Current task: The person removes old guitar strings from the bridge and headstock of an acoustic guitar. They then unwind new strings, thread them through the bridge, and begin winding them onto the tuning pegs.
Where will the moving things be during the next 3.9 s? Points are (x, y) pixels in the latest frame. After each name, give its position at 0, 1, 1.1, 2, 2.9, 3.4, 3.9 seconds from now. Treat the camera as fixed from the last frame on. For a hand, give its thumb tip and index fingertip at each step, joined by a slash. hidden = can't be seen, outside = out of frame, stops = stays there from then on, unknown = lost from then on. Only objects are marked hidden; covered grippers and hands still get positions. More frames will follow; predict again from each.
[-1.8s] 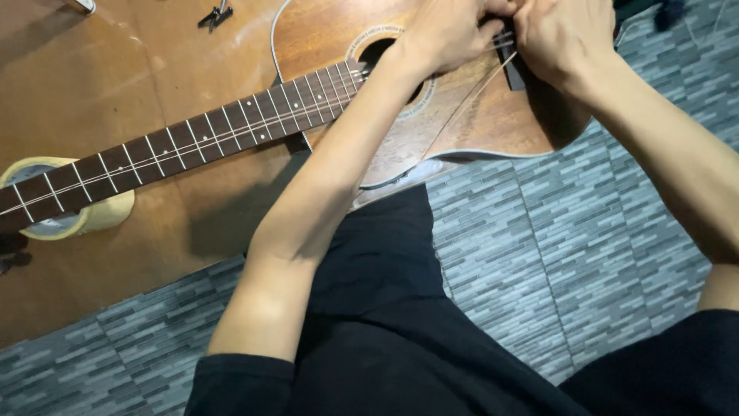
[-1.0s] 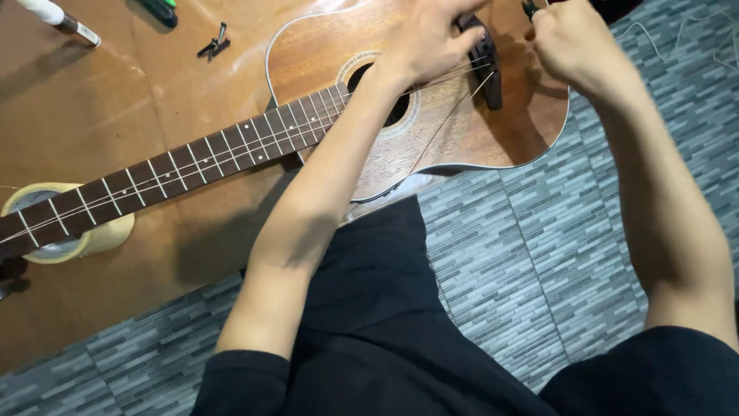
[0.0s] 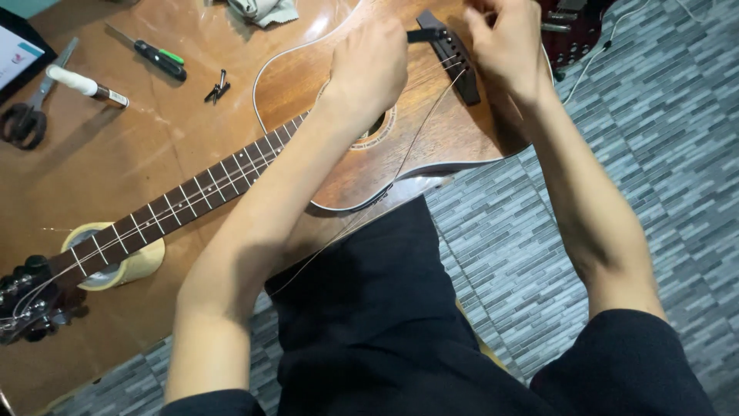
black string winder tool: (418, 36) (443, 31) (442, 32) (435, 39) (437, 45) (432, 43) hidden
left hand: (377, 54)/(389, 56) (411, 56)/(418, 47) (415, 56)/(421, 47) (407, 51)/(412, 43) (400, 73)/(413, 67) (401, 62)/(415, 41) (416, 64)/(426, 56)

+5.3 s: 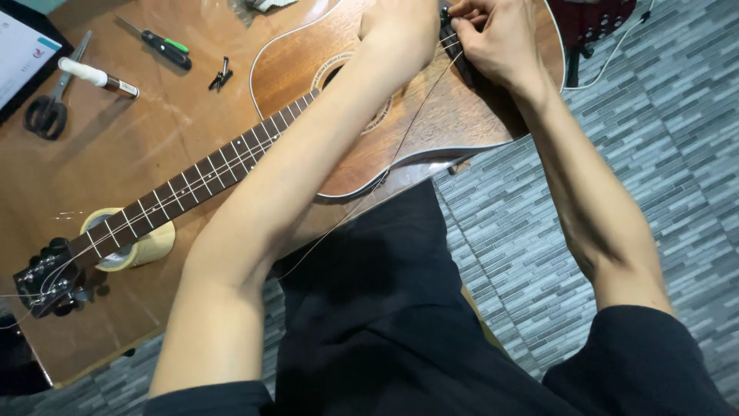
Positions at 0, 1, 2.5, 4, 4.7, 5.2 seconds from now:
black string winder tool: (443, 16) (398, 93) (391, 104) (275, 109) (192, 95) (194, 91)
small green-handled screwdriver: (172, 44) (172, 44) (172, 44) (172, 44) (172, 44) (299, 36)
left hand: (416, 47)/(426, 30) (415, 48)/(424, 34) (426, 34)/(420, 14) (347, 102)/(356, 103) (216, 63)/(204, 57) (195, 22)/(198, 22)
right hand: (459, 20)/(453, 17) (458, 22)/(449, 18) (458, 20)/(448, 16) (350, 73)/(344, 68) (276, 72)/(275, 81) (330, 89)/(322, 85)

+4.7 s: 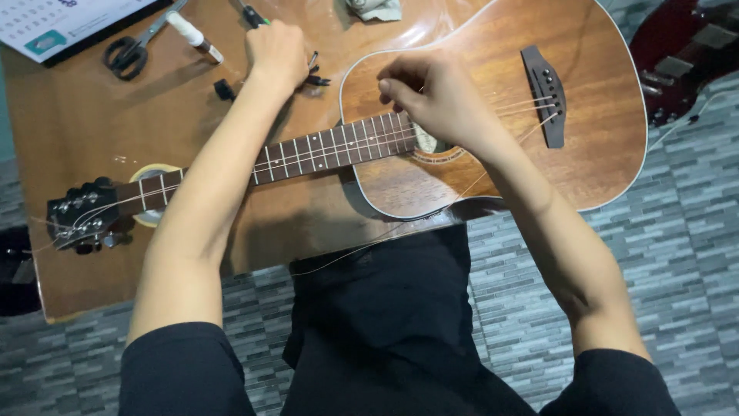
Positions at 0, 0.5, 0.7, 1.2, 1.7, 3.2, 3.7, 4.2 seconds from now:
small green-handled screwdriver: (264, 21) (388, 48) (446, 60) (567, 86) (556, 88) (553, 80) (550, 75) hidden
left hand: (299, 51)/(290, 42) (294, 8)/(297, 9) (454, 42)/(445, 51) (544, 59)/(562, 52) (539, 63)/(551, 65) unknown
right hand: (385, 84)/(380, 92) (434, 115)/(427, 109) (500, 58)/(480, 84) (581, 95)/(587, 92) (559, 87)/(580, 114) (580, 100)/(569, 91) (575, 102)/(566, 85) (579, 97)/(567, 79)

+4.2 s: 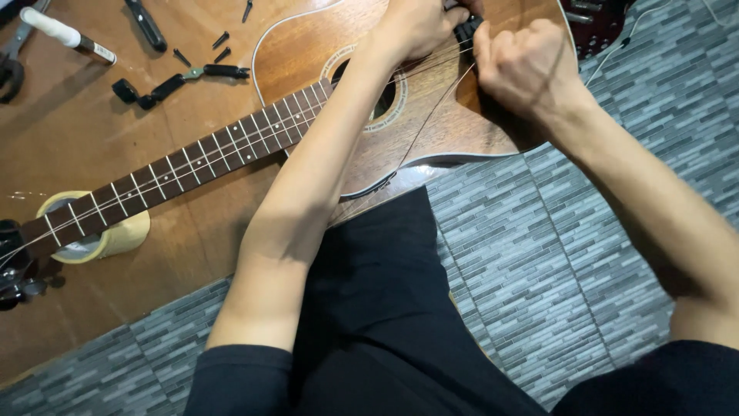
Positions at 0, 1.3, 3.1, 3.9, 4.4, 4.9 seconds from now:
small green-handled screwdriver: hidden (480, 28) (488, 31) (505, 38) (512, 39) (497, 26)
right hand: (499, 43)/(483, 26) (484, 38)/(486, 26) (501, 34)/(497, 42) (509, 44)/(512, 45) (517, 46)/(518, 38) (496, 30)/(502, 30)

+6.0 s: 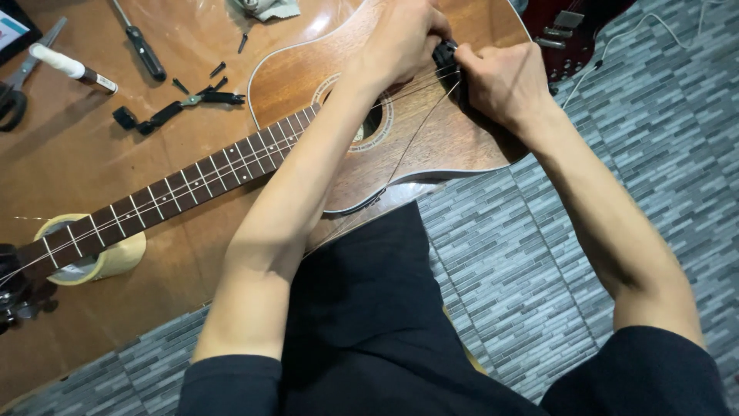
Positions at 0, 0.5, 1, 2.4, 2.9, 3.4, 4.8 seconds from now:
small green-handled screwdriver: (454, 47) (463, 50) (486, 47) (482, 47) hidden hidden (175, 71)
old bronze guitar string: (388, 183) (388, 183) (388, 183) (388, 183) (388, 183) (387, 196) (370, 165)
left hand: (430, 39)/(446, 43) (435, 35)/(448, 39) (442, 39)/(448, 36) (212, 22)/(209, 30) unknown
right hand: (479, 63)/(464, 55) (468, 54)/(475, 58) (483, 44)/(483, 51) (492, 63)/(474, 47) (315, 67)/(332, 20) (413, 141)/(420, 118) (441, 88)/(438, 76)

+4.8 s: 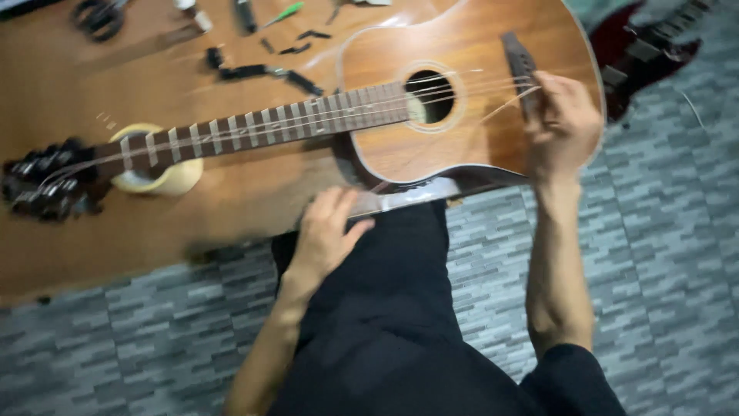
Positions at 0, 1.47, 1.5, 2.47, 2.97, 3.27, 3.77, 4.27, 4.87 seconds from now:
old bronze guitar string: (433, 150) (408, 180) (383, 182) (373, 356) (347, 266) (354, 270) (376, 257) (373, 241) (377, 284)
left hand: (373, 223)/(359, 194) (8, 303)/(39, 297) outside/(25, 293) (352, 412)/outside (308, 236)/(340, 235) (349, 267)/(352, 305) (350, 274)/(373, 274) (353, 254)/(359, 231) (363, 317)/(363, 306)
right hand: (536, 87)/(539, 75) (606, 149)/(597, 158) (588, 154)/(578, 159) (374, 376)/(346, 344) (379, 290)/(348, 272) (358, 261)/(347, 247) (366, 253)/(362, 257) (369, 246)/(367, 242) (375, 276)/(379, 276)

